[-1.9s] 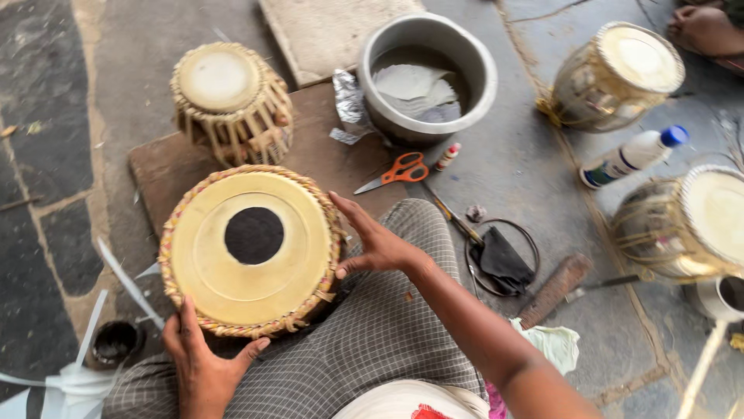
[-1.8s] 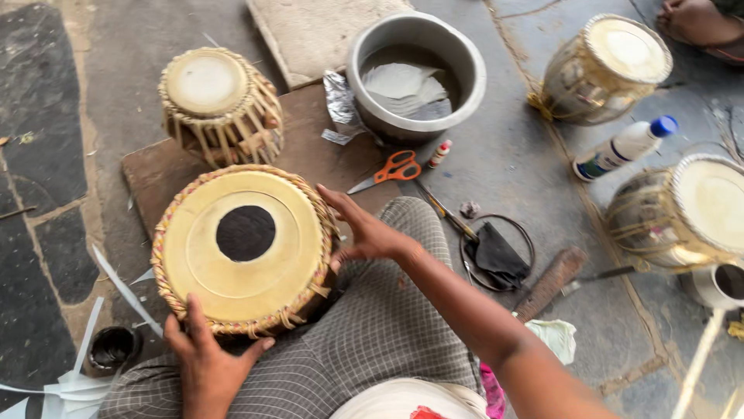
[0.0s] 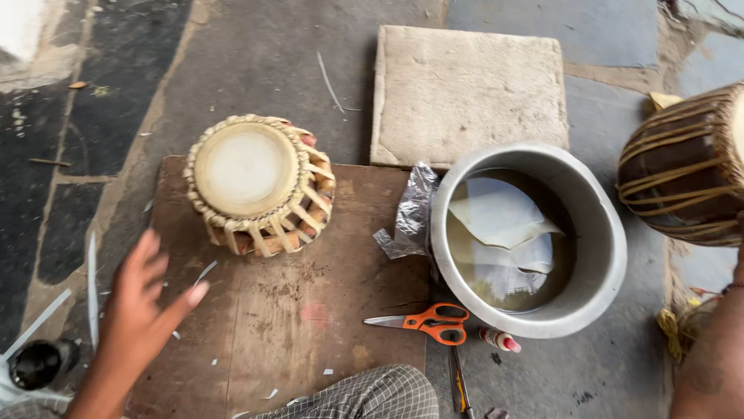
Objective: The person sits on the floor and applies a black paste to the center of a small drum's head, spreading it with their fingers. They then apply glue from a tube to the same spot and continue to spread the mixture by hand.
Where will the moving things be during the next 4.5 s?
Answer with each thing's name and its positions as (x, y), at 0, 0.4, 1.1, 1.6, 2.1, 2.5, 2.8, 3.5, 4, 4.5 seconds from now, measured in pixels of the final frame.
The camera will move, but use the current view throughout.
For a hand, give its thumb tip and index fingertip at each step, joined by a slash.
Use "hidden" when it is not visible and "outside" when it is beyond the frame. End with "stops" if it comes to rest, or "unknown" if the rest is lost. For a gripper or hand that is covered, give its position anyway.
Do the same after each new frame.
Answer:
large dark drum with black center spot: (694, 165) (708, 158) (693, 181) stops
small laced tabla drum: (258, 183) (263, 180) (238, 312) (205, 386) (198, 382) stops
small cup of black paste: (41, 363) (41, 363) (41, 363) (41, 363) (41, 363) (35, 354) outside outside outside outside
left hand: (200, 292)/(144, 236) (281, 231)/(187, 173) (257, 361)/(155, 299) (166, 410)/(124, 362) (47, 391)/outside (59, 349)/outside (18, 377)/outside outside outside outside
right hand: (733, 174)/(736, 167) (738, 185)/outside outside outside/(441, 379) outside/(445, 397) outside/(401, 418) outside outside outside outside

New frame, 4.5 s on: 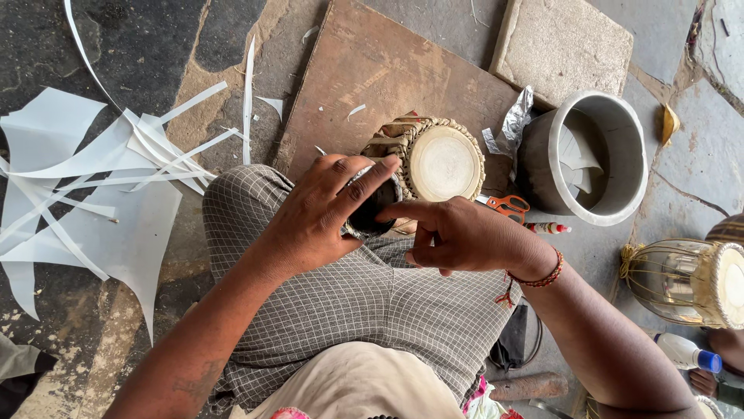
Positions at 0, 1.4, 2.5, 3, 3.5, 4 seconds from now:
small cup of black paste: (370, 203) (350, 164) (361, 175) (368, 178) (246, 100) (189, 115)
left hand: (370, 240)/(391, 162) (372, 190)/(338, 110) (377, 210)/(354, 125) (387, 217)/(347, 122) (297, 129)/(202, 34) (238, 101)/(144, 21)
right hand: (410, 255)/(382, 218) (461, 185)/(440, 165) (454, 206)/(437, 174) (422, 233)/(402, 198) (479, 198)/(458, 171) (445, 198)/(450, 171)

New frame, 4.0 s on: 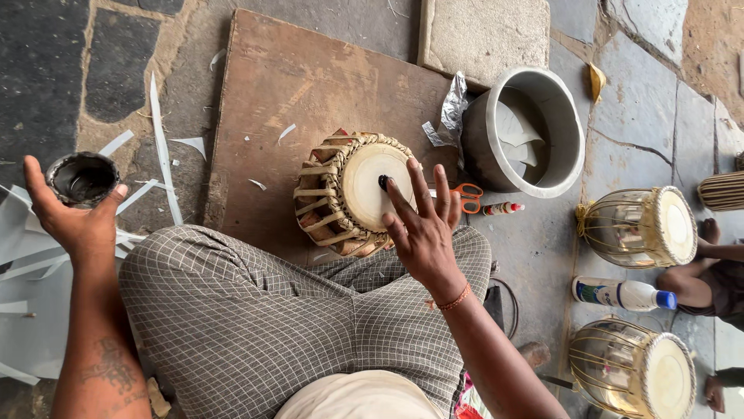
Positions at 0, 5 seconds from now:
small cup of black paste: (84, 182) (111, 200)
left hand: (139, 155)/outside (186, 215)/(154, 191)
right hand: (388, 213)/(390, 181) (505, 275)/(515, 247)

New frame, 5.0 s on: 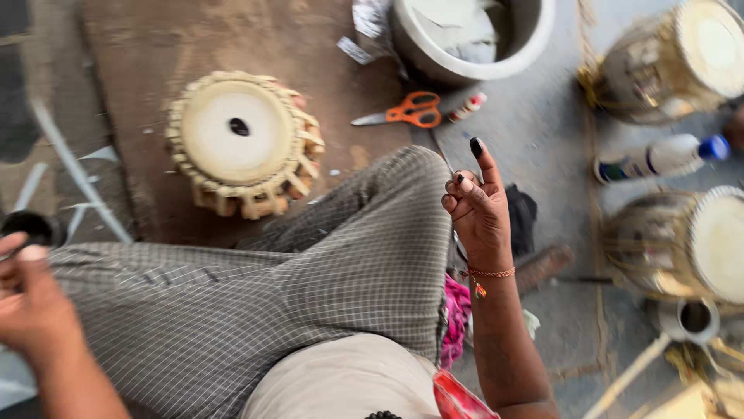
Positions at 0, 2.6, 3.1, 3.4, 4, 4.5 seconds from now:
white glue tube with red nozzle: (466, 108) (466, 108) (478, 116) (376, 202) (316, 241) (246, 210)
tiny white glue cap: (481, 98) hidden (514, 112) (408, 183) (325, 229) (339, 170)
left hand: (38, 232)/outside (57, 246)/(19, 242) (161, 209)/(145, 204) (350, 239)/(325, 190) (322, 264)/(313, 226) (243, 240)/(235, 189)
right hand: (460, 183)/(472, 145) (466, 96)/(531, 74) (468, 123)/(522, 86) (398, 200)/(429, 128) (347, 216)/(353, 143) (370, 116)/(382, 65)

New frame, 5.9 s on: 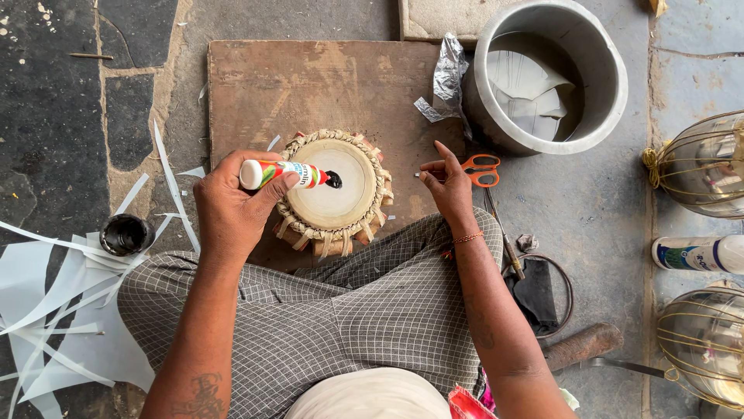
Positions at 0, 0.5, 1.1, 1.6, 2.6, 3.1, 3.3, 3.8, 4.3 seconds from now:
white glue tube with red nozzle: (284, 175) (285, 172) (286, 170) (283, 174) (283, 169) (281, 173) (282, 175) (281, 200) (302, 237)
tiny white glue cap: (417, 175) (418, 173) (417, 172) (419, 172) (418, 172) (417, 173) (418, 173) (415, 193) (372, 233)
left hand: (295, 175)/(278, 162) (300, 177)/(278, 159) (302, 170)/(281, 157) (299, 169)/(275, 156) (299, 170)/(278, 155) (299, 177)/(274, 158) (304, 178)/(279, 159) (266, 207)/(253, 182) (284, 249)/(275, 222)
right hand: (418, 172)/(435, 137) (419, 173)/(436, 138) (419, 171)/(436, 136) (419, 170)/(436, 134) (418, 169)/(435, 134) (419, 169)/(436, 134) (419, 171)/(436, 135) (421, 190)/(447, 145) (375, 246)/(406, 192)

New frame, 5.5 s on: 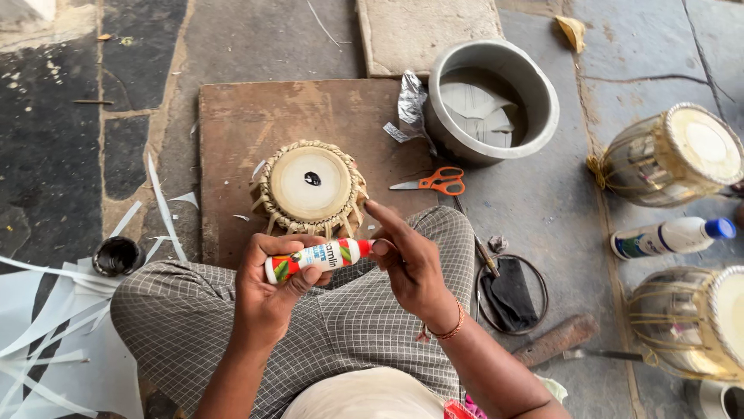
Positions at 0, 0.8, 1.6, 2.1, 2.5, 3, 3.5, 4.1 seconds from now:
white glue tube with red nozzle: (317, 258) (314, 280) (319, 290) (317, 292) (323, 299) (315, 302) (306, 293) (308, 286)
tiny white glue cap: hidden (375, 266) (381, 277) (367, 282) hidden hidden hidden hidden
left hand: (312, 270)/(297, 249) (307, 296)/(293, 273) (307, 290)/(301, 277) (307, 291)/(303, 280) (322, 320)/(297, 302) (301, 295)/(308, 293) (292, 287)/(295, 285) (292, 287)/(288, 281)
right hand: (375, 240)/(375, 199) (373, 275)/(390, 230) (377, 295)/(393, 253) (375, 291)/(386, 246) (374, 265)/(354, 238) (352, 288)/(341, 273) (356, 294)/(331, 298) (367, 276)/(375, 225)

